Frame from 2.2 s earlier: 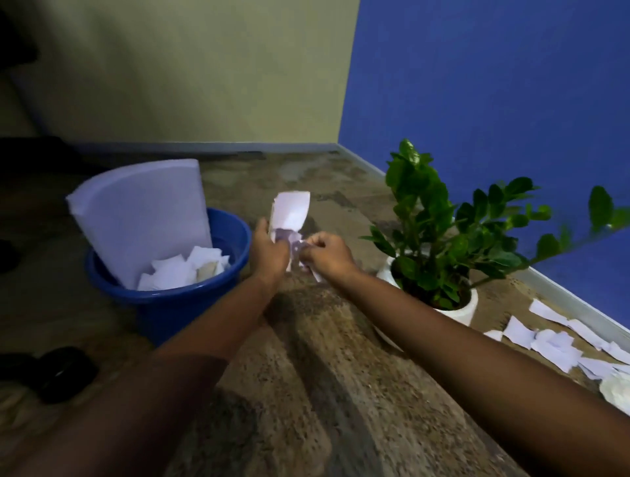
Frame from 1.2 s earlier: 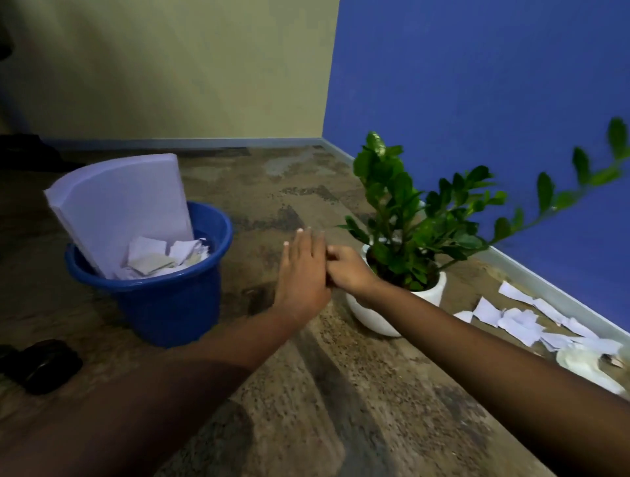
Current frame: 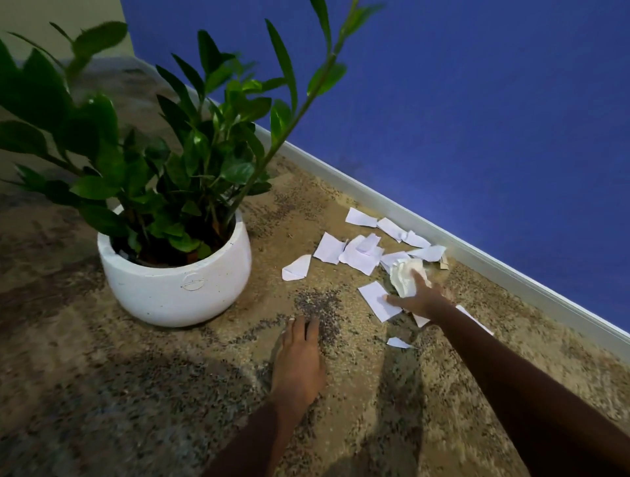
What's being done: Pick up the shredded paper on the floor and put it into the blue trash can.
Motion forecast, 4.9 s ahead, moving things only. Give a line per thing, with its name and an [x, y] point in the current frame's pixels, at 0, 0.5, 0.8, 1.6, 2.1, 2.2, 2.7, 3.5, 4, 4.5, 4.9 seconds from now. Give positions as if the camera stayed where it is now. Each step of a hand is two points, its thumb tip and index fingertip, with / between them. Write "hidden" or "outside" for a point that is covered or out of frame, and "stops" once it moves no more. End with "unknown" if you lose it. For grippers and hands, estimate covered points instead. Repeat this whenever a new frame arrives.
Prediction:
crumpled cream paper wad: [407, 276] [370, 312] [357, 319] [311, 313] [310, 312] [305, 311] [290, 309] [272, 308] [243, 318] [144, 338] outside
bunch of torn white paper scraps: [474, 321] [474, 321] [474, 321] [446, 322] [385, 325] [375, 307] [350, 297] [388, 350] [382, 360] [251, 383] outside
left hand: [317, 346]/[313, 306] [352, 319]/[338, 292] [373, 325]/[360, 300] [294, 334]/[295, 312] [291, 333]/[292, 311] [286, 333]/[288, 310] [273, 334]/[272, 312] [254, 333]/[257, 308] [223, 339]/[229, 316] [127, 348]/[137, 355] outside
right hand: [382, 299]/[414, 272] [374, 314]/[366, 310] [365, 300]/[335, 305] [405, 327]/[431, 312] [386, 331]/[385, 324] [376, 313]/[382, 307] [337, 312]/[352, 268] [380, 351]/[389, 324] [374, 355]/[395, 341] [258, 373]/[267, 367] outside

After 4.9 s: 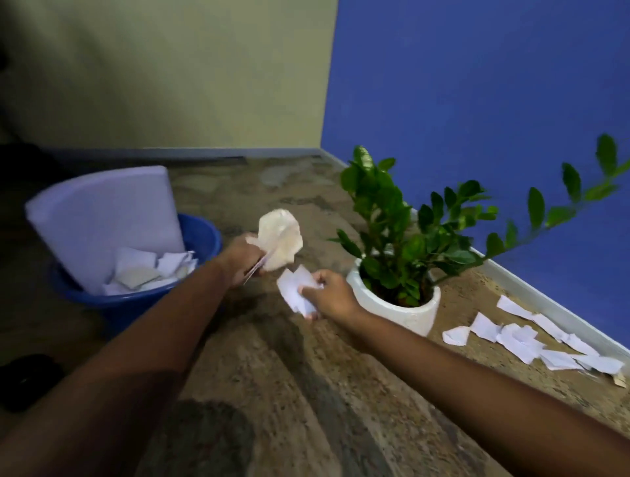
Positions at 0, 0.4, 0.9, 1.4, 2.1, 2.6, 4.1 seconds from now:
crumpled cream paper wad: [279, 239] [134, 203] [119, 258] [119, 258] hidden hidden hidden
bunch of torn white paper scraps: [298, 290] [172, 237] [168, 255] [164, 272] hidden hidden hidden
small bunch of white paper scraps: [456, 336] [456, 336] [456, 336] [456, 336] [456, 336] [456, 334] [485, 374]
left hand: [261, 256]/[269, 248] [123, 226]/[121, 218] [174, 238]/[134, 209] [353, 299]/[366, 268] [470, 366]/[466, 333] [466, 371]/[442, 323] [486, 360]/[488, 351]
right hand: [298, 286]/[304, 284] [191, 247]/[188, 236] [209, 242]/[195, 230] [362, 294]/[356, 295] [514, 368]/[503, 370] [497, 328]/[515, 321] [498, 370]/[489, 350]

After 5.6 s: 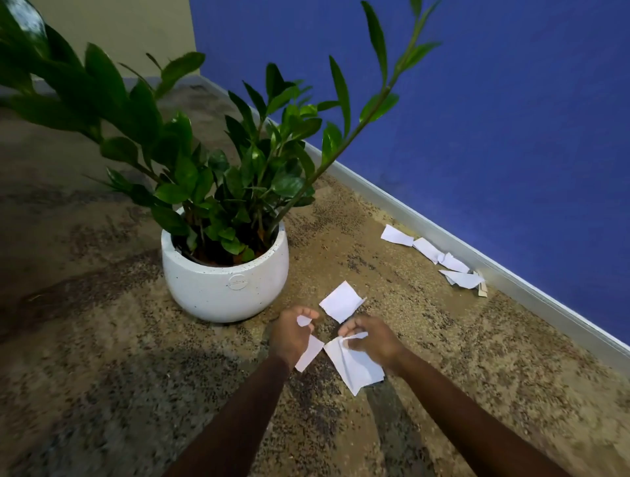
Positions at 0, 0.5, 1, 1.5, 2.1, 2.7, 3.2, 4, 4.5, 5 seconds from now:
small bunch of white paper scraps: [308, 344] [351, 365] [343, 351] [308, 331] [306, 337] [228, 346] outside outside outside outside
stack of torn white paper scraps: [353, 363] [381, 361] [358, 317] [358, 334] [350, 387] [278, 387] [101, 259] outside outside outside
left hand: [305, 324]/[314, 317] [345, 362]/[331, 330] [325, 338]/[324, 334] [285, 322]/[292, 317] [281, 322]/[285, 319] [206, 323]/[218, 315] outside outside outside [123, 283]/[149, 238]
right hand: [345, 345]/[339, 341] [355, 359]/[362, 333] [341, 314]/[346, 293] [344, 316]/[354, 304] [329, 359]/[343, 345] [238, 350]/[250, 333] outside/[2, 230] outside outside [158, 256]/[161, 244]

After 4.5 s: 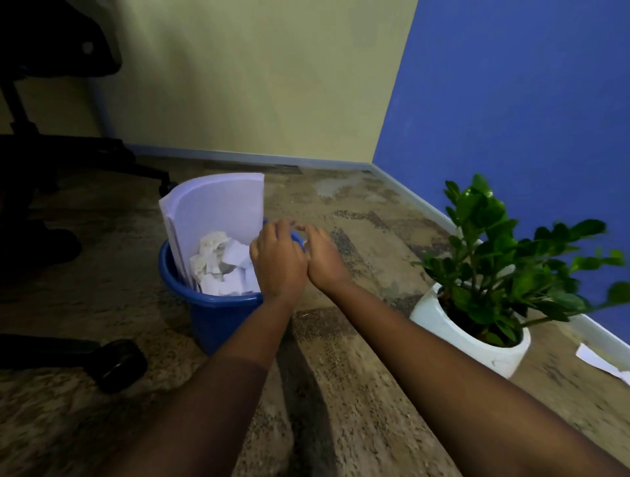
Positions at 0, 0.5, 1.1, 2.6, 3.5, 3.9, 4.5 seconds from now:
bunch of white and tan paper scraps: outside outside outside outside [562, 386] [562, 408] [568, 412]
pair of white paper strips: [602, 363] [602, 363] [602, 363] [602, 363] [602, 363] [601, 365] [575, 364]
left hand: [287, 237]/[286, 218] [465, 341]/[489, 316] [601, 409]/[603, 372] [582, 425]/[556, 390] [559, 391]/[547, 380] [544, 408]/[548, 397] [552, 415]/[559, 399]
right hand: [298, 239]/[294, 223] [474, 327]/[461, 316] outside [628, 430]/[609, 411] [612, 385]/[599, 376] [615, 366]/outside [585, 372]/[586, 367]

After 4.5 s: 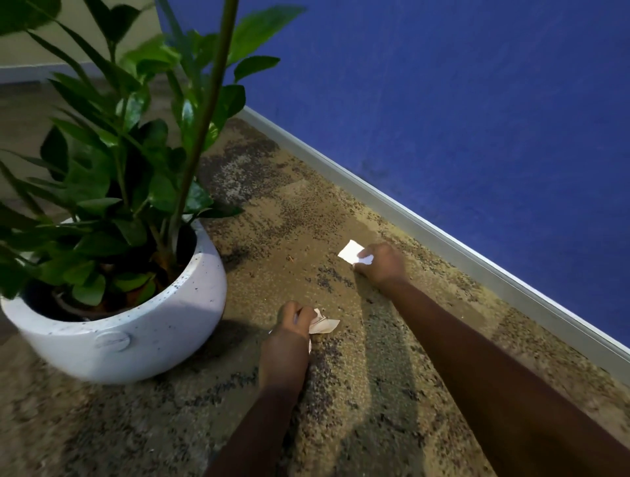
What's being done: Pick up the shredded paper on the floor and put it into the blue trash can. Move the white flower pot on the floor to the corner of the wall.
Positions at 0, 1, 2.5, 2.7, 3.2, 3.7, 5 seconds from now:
white flower pot with green plant: [116, 305] [116, 305] [116, 305] [116, 305] [116, 305] [116, 305] [134, 283]
bunch of white and tan paper scraps: [320, 324] [295, 365] outside outside outside stops
pair of white paper strips: [355, 254] [296, 332] outside outside outside outside outside
left hand: [306, 333]/[316, 310] [273, 372]/[275, 326] outside outside outside outside [3, 308]/outside
right hand: [356, 262]/[361, 254] [280, 347]/[292, 300] outside outside outside outside [188, 265]/[216, 272]

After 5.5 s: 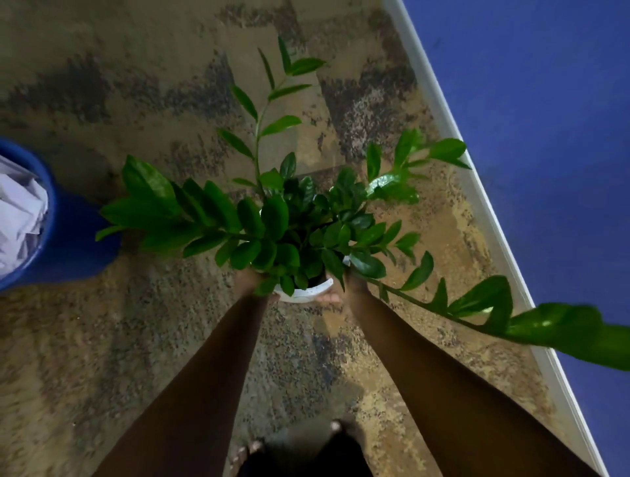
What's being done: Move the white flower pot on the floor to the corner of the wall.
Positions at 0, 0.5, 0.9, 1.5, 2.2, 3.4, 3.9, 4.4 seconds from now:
white flower pot with green plant: [305, 232] [325, 180] hidden hidden hidden outside outside outside

